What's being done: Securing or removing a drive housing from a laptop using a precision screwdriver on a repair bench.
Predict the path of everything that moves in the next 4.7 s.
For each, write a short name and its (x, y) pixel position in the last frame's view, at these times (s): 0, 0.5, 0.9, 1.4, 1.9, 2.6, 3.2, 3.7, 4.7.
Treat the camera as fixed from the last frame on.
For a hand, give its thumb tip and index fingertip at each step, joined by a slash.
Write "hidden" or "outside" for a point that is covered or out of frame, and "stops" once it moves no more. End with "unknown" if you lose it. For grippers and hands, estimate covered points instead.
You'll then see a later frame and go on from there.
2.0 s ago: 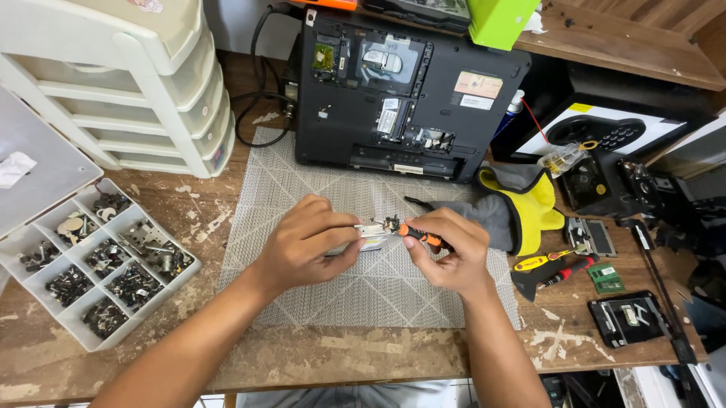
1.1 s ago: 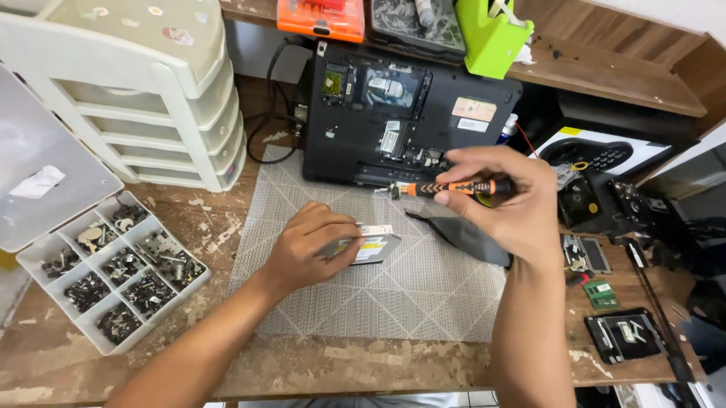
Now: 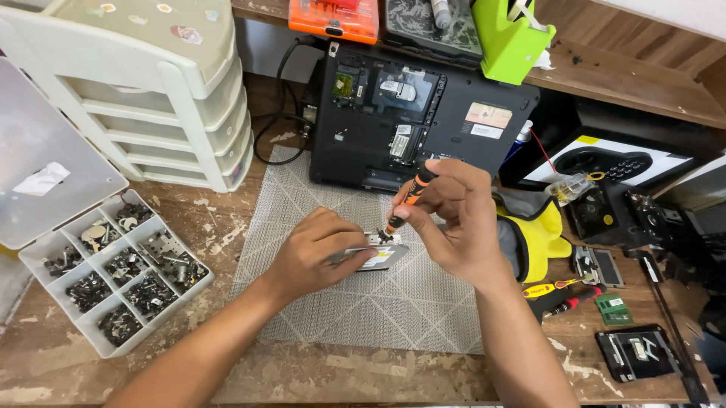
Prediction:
orange and black precision screwdriver: (408, 199) (404, 199) (398, 201) (396, 206) (396, 207) (399, 210) (387, 198) (388, 201) (384, 204)
left hand: (372, 249)/(370, 246) (372, 248)/(370, 246) (372, 249)/(370, 245) (370, 246)/(370, 240) (369, 252)/(369, 244) (368, 249)/(370, 243) (370, 241)/(363, 232) stops
right hand: (400, 211)/(427, 162) (394, 207)/(423, 162) (388, 210)/(414, 168) (384, 227)/(414, 189) (383, 233)/(414, 188) (385, 231)/(420, 190) (375, 216)/(406, 171) (375, 221)/(402, 176) (359, 220)/(397, 180)

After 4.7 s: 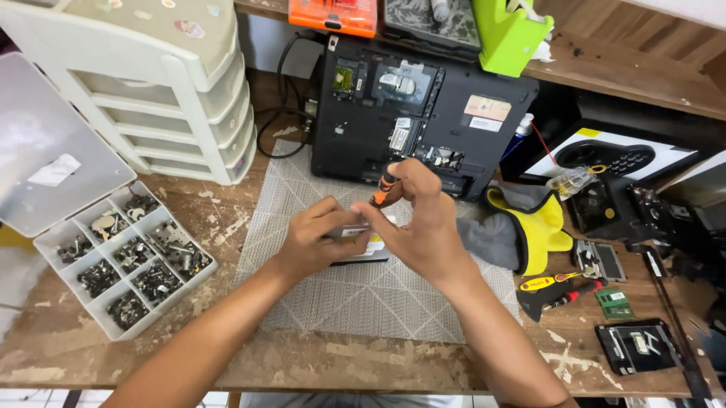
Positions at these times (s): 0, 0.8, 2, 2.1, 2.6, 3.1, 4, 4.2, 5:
orange and black precision screwdriver: (381, 193) (428, 147) (380, 180) (379, 181) (379, 184) (362, 195) (373, 192) (375, 192) (392, 189)
left hand: (370, 233)/(362, 222) (358, 228)/(344, 199) (367, 240)/(360, 225) (367, 240)/(360, 227) (367, 242)/(360, 226) (367, 233)/(362, 224) (369, 238)/(363, 231) stops
right hand: (358, 208)/(393, 168) (413, 157)/(461, 119) (366, 202)/(394, 149) (364, 203)/(390, 152) (366, 207)/(385, 154) (361, 212)/(360, 161) (363, 212)/(374, 153) (380, 215)/(381, 154) (393, 212)/(411, 157)

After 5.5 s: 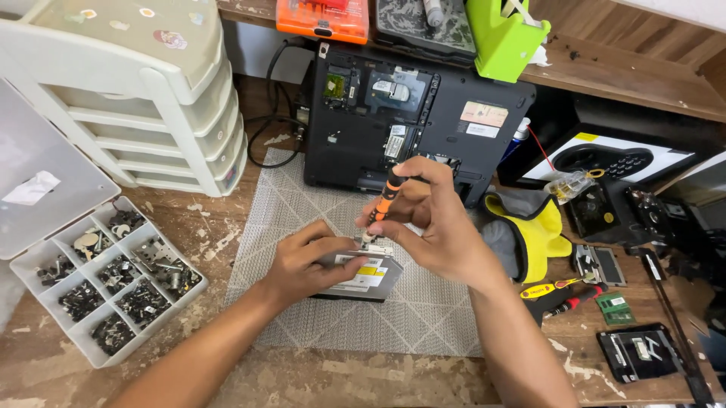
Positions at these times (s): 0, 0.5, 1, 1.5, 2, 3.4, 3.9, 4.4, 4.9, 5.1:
right hand: (376, 230)/(398, 174) (378, 231)/(400, 176) (375, 231)/(397, 168) (379, 227)/(406, 167) (370, 230)/(399, 177) (369, 233)/(399, 179) (368, 231)/(399, 175) (375, 235)/(404, 175) (373, 236)/(400, 179) (363, 222)/(404, 169)

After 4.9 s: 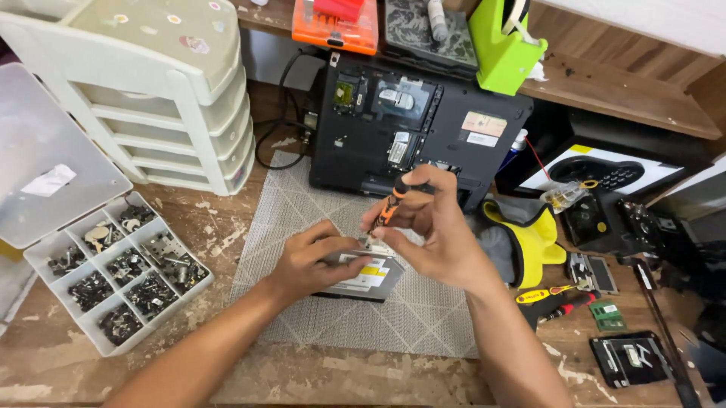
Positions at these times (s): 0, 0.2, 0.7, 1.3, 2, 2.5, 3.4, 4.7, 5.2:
right hand: (378, 234)/(405, 181) (368, 222)/(409, 172) (372, 226)/(410, 175) (377, 227)/(409, 174) (370, 225)/(403, 168) (368, 229)/(397, 166) (366, 228)/(395, 163) (372, 230)/(390, 169) (376, 236)/(396, 196)

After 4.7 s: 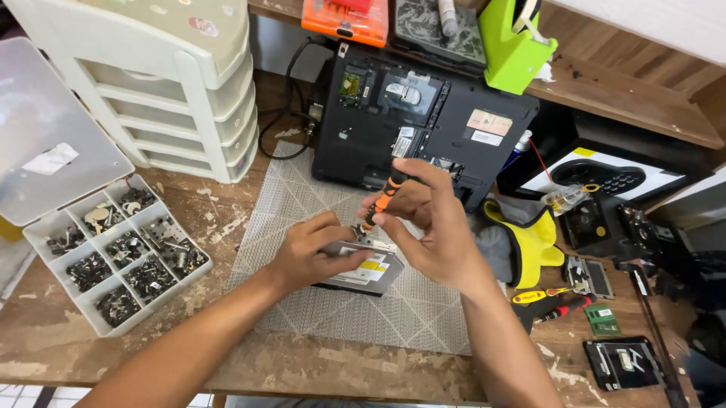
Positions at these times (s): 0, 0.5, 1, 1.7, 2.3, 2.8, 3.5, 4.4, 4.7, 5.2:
orange and black precision screwdriver: (383, 199) (383, 204) (383, 200) (378, 199) (386, 203) (383, 205) (421, 182) (391, 220) (383, 225) (386, 224)
left hand: (370, 250)/(355, 241) (371, 257)/(354, 244) (370, 251)/(354, 244) (371, 249)/(352, 242) (372, 250)/(350, 242) (369, 250)/(345, 241) (371, 249)/(365, 228) (367, 253)/(339, 237) (366, 253)/(337, 235) (367, 253)/(340, 241)
right hand: (376, 221)/(397, 160) (380, 227)/(403, 187) (364, 220)/(404, 172) (360, 222)/(396, 167) (361, 225)/(407, 177) (364, 224)/(408, 177) (399, 204)/(457, 146) (371, 230)/(373, 229) (368, 233)/(374, 238) (366, 233)/(380, 240)

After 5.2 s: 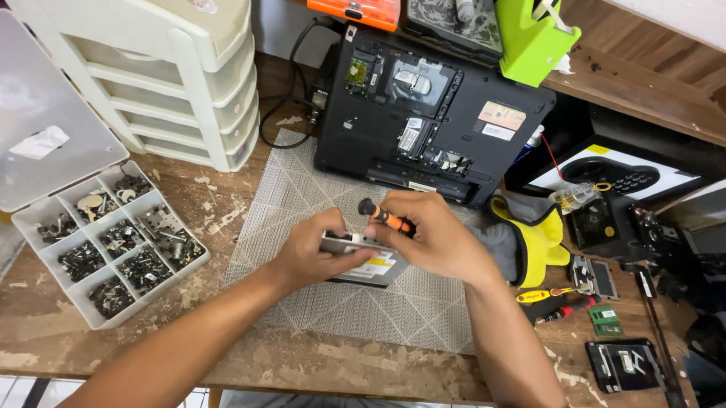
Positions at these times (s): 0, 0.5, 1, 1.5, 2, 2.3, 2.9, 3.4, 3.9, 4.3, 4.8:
orange and black precision screwdriver: (391, 221) (405, 205) (428, 187) (420, 182) (425, 179) (417, 182) (405, 185) (389, 188) (385, 185) (404, 180) (385, 187)
silver laptop optical drive with yellow label: (362, 258) (360, 253) (355, 243) stops
left hand: (370, 249)/(343, 236) (375, 242)/(358, 230) (366, 228)/(352, 217) (367, 228)/(360, 216) (362, 232)/(363, 216) (362, 233)/(365, 218) stops
right hand: (371, 229)/(385, 238) (379, 204)/(390, 218) (432, 181)/(404, 159) (415, 186)/(424, 140) (433, 171)/(454, 125) (423, 176)/(446, 122) (397, 188)/(439, 151) (383, 209)/(408, 158) (369, 202)/(409, 145) (384, 198)/(443, 140) (368, 210)/(406, 159)

